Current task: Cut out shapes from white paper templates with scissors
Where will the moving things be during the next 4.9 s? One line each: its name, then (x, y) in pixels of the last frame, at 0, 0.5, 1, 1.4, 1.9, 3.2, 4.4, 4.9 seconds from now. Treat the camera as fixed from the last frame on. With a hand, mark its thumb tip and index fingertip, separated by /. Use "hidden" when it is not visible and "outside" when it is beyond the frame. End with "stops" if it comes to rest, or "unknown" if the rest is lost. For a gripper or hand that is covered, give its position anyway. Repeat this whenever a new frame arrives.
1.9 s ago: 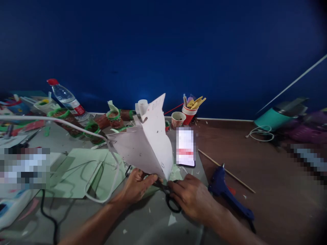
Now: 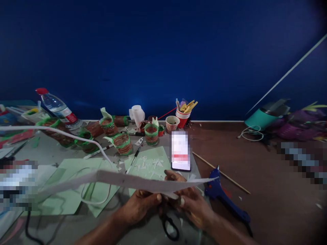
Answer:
white paper sheet: (141, 182) (170, 158) (169, 174) (169, 180) (162, 184) (160, 183) stops
black and clear pen: (131, 163) (131, 163) (131, 163) (131, 163) (131, 163) (139, 160) (171, 187) (171, 177)
left hand: (161, 196)/(167, 203) (158, 198)/(160, 199) (128, 167)/(129, 167) (141, 188)/(149, 183) (167, 229)/(175, 201) (139, 164)/(139, 156) (156, 191)/(166, 186) (161, 190)/(160, 190)
right hand: (179, 196)/(163, 188) (203, 160)/(202, 165) (198, 161)/(202, 172) (187, 166)/(196, 181) outside (164, 240)/(152, 204) (162, 231)/(152, 206) (177, 195)/(168, 181)

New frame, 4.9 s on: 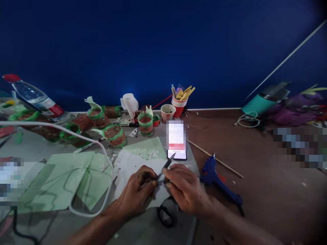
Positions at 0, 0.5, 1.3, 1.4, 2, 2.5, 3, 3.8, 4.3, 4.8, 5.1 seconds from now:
black and clear pen: (163, 170) (206, 172) (207, 164) (203, 164) (192, 161) (182, 162) (183, 162) (185, 169) (185, 163) (184, 164) (182, 167)
left hand: (155, 181)/(155, 181) (154, 208)/(163, 181) (154, 208)/(162, 175) (153, 208)/(162, 173) (154, 208)/(159, 175) (155, 206)/(160, 177) (146, 201)/(159, 176) (149, 197)/(158, 165) (149, 196)/(158, 164) (148, 195)/(157, 163) (151, 197)/(159, 162)
right hand: (172, 185)/(162, 172) (193, 159)/(197, 158) (207, 158)/(185, 148) (205, 158)/(182, 152) (178, 163)/(175, 161) (175, 167)/(174, 172) (174, 167)/(173, 171) (171, 172)/(165, 171) (170, 172)/(165, 172) stops

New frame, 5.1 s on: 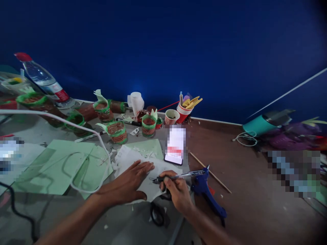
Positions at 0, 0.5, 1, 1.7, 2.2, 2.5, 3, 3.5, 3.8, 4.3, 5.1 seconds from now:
black and clear pen: (179, 176) (177, 176) (189, 184) (181, 178) (184, 184) (185, 186) (189, 188) (188, 186) (185, 188) (182, 187) (184, 181)
left hand: (143, 196)/(155, 165) (144, 198)/(154, 169) (145, 198)/(154, 170) (145, 197)/(154, 170) (145, 195)/(152, 169) (144, 196)/(154, 170) (144, 196)/(154, 170) (144, 195)/(155, 169) (144, 196)/(155, 169) (143, 204)/(156, 170) (139, 201)/(156, 175)
right hand: (164, 176)/(160, 178) (164, 177)/(159, 182) (172, 177)/(168, 171) (166, 177)/(163, 174) (162, 183)/(158, 177) (168, 182)/(164, 179) (170, 183)/(166, 181) (169, 185)/(166, 184) (168, 187)/(164, 186) (166, 190)/(163, 190) (169, 185)/(168, 190)

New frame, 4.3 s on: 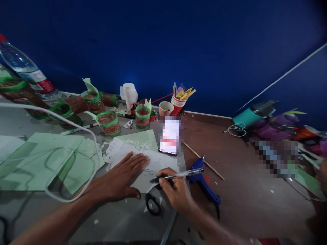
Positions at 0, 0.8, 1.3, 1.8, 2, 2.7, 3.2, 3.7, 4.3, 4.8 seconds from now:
black and clear pen: (177, 176) (179, 169) (176, 176) (177, 176) (176, 176) (176, 175) (173, 176) (173, 175) (172, 175) (176, 172)
left hand: (137, 196)/(150, 160) (132, 193)/(151, 165) (129, 191)/(151, 166) (138, 200)/(150, 165) (138, 201)/(150, 165) (138, 196)/(151, 163) stops

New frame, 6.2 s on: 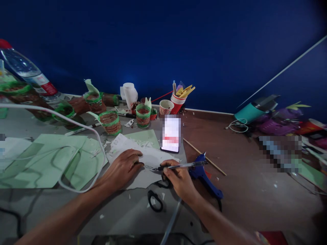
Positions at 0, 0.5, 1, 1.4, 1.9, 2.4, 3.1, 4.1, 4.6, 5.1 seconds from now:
black and clear pen: (180, 166) (178, 167) (174, 171) (172, 171) (172, 171) (175, 169) (181, 165) (173, 173) (175, 170) (179, 165)
left hand: (142, 163)/(141, 165) (144, 183)/(150, 162) (144, 190)/(151, 161) stops
right hand: (164, 168)/(161, 166) (163, 173)/(159, 173) (160, 176)/(156, 177) (160, 177)/(155, 177) (161, 177)/(156, 177) (162, 174)/(159, 176) (167, 170)/(166, 175) (160, 178)/(156, 180) (162, 176)/(159, 179) (165, 172)/(165, 177)

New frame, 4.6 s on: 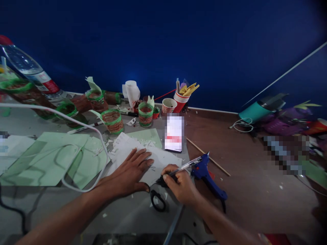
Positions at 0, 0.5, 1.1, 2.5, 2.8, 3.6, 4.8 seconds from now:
right hand: (165, 175)/(162, 179) (168, 172)/(168, 177) (167, 173)/(164, 173) (166, 172)/(162, 174) (168, 170)/(165, 173) (162, 176)/(158, 176) (165, 175)/(161, 175)

